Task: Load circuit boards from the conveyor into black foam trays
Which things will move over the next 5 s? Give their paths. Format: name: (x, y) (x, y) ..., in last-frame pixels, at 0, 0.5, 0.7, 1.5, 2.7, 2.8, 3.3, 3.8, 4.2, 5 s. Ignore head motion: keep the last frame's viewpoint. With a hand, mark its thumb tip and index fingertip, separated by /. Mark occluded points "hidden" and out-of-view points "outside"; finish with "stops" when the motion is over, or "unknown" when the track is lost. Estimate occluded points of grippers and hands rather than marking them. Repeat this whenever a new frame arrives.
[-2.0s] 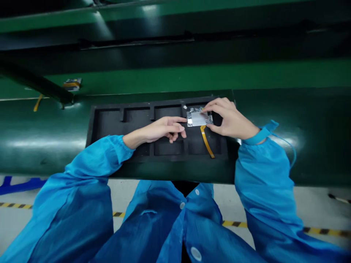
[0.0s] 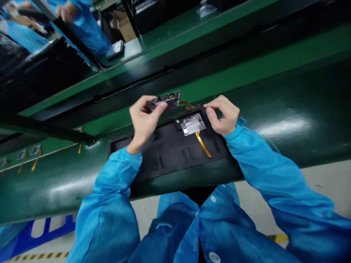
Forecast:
circuit board with orange ribbon cable: (166, 102) (183, 117) (187, 122) (186, 119) (200, 142) stops
left hand: (165, 103)/(156, 102) (183, 119)/(170, 122) (185, 125)/(176, 126) (185, 123)/(182, 126) (197, 145)/(207, 147) (198, 146)/(207, 148) (199, 145)/(206, 145) (200, 150)/(200, 156) (190, 145)/(187, 148) (186, 136)/(190, 128)
right hand: (202, 109)/(198, 108) (191, 115)/(190, 112) (192, 115)/(189, 118) (198, 110)/(191, 109) (198, 107)/(196, 113) (198, 108)/(196, 113) (198, 109)/(197, 113) (198, 109)/(196, 113) (196, 109)/(196, 114) (195, 113)/(196, 117)

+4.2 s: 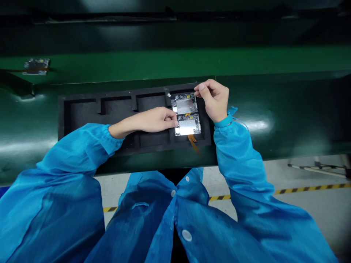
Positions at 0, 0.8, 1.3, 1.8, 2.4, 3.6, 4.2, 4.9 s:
circuit board with orange ribbon cable: (37, 66) (37, 66) (48, 66) (83, 67) (179, 69) (176, 91) (147, 110) (155, 109)
left hand: (178, 126)/(174, 129) (178, 114)/(182, 107) (60, 67)/(31, 60) unknown
right hand: (199, 83)/(194, 91) (194, 89)/(192, 95) (193, 90)/(191, 95) (194, 88)/(191, 94) (197, 87)/(195, 80) (186, 100)/(183, 98) (189, 93)/(185, 98) (186, 96)/(185, 101)

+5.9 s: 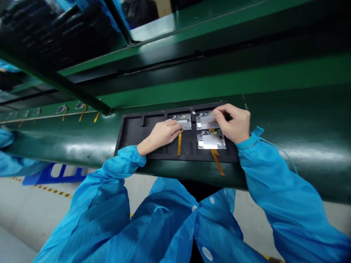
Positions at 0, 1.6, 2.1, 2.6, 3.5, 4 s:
circuit board with orange ribbon cable: hidden hidden (109, 100) (122, 102) (178, 110) (186, 116)
right hand: (214, 112)/(213, 115) (231, 98)/(229, 101) (231, 98)/(230, 101) (230, 100)/(230, 102) (199, 108)/(199, 107) (197, 115)/(202, 119)

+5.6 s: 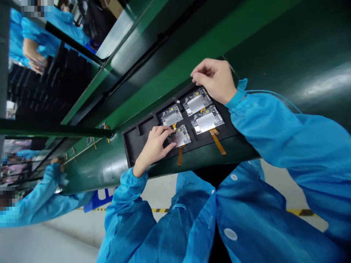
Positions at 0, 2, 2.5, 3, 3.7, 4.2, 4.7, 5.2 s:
circuit board with orange ribbon cable: (104, 126) hidden hidden (111, 115) (159, 97) (168, 107) (173, 111) (144, 132)
right hand: (189, 77)/(193, 78) (191, 81)/(193, 85) (190, 81)/(192, 86) (190, 82)/(192, 86) (181, 97)/(180, 96) (181, 97)/(179, 98) (180, 101)/(182, 107) (180, 103)/(180, 106)

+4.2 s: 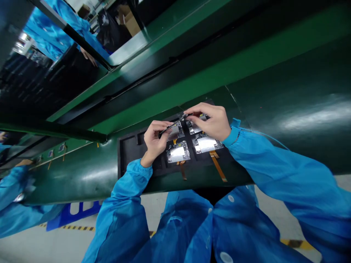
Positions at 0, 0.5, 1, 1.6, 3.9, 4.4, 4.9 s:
circuit board with orange ribbon cable: (174, 124) (179, 129) (144, 144) (148, 141) stops
circuit board with orange ribbon cable: hidden hidden (101, 132) (101, 132) (110, 119) (112, 116) (113, 113)
left hand: (171, 130)/(164, 131) (177, 134)/(172, 131) (141, 142)/(137, 140) (143, 146)/(137, 139) (120, 113)/(109, 118) unknown
right hand: (186, 116)/(184, 116) (185, 120)/(186, 125) (184, 121)/(183, 123) (184, 121)/(184, 123) (208, 93)/(207, 94) stops

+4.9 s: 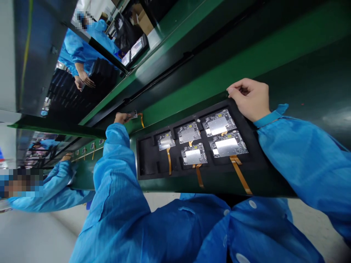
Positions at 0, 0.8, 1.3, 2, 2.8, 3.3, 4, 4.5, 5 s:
circuit board with orange ribbon cable: (131, 115) (186, 127) (192, 136) (194, 141) (195, 143) (200, 141) (167, 161) stops
left hand: (134, 114)/(130, 113) (180, 127)/(174, 124) (191, 143)/(181, 140) (193, 147)/(184, 143) (195, 141)/(186, 140) (192, 140)/(192, 134) (165, 161)/(158, 153) (161, 161)/(154, 152) (162, 162)/(163, 156)
right hand: (228, 91)/(226, 92) (199, 125)/(195, 118) (200, 130)/(197, 122) (202, 127)/(198, 125) (200, 129)/(199, 134) (200, 128)/(201, 131) (198, 124)/(199, 125) (226, 91)/(224, 96) unknown

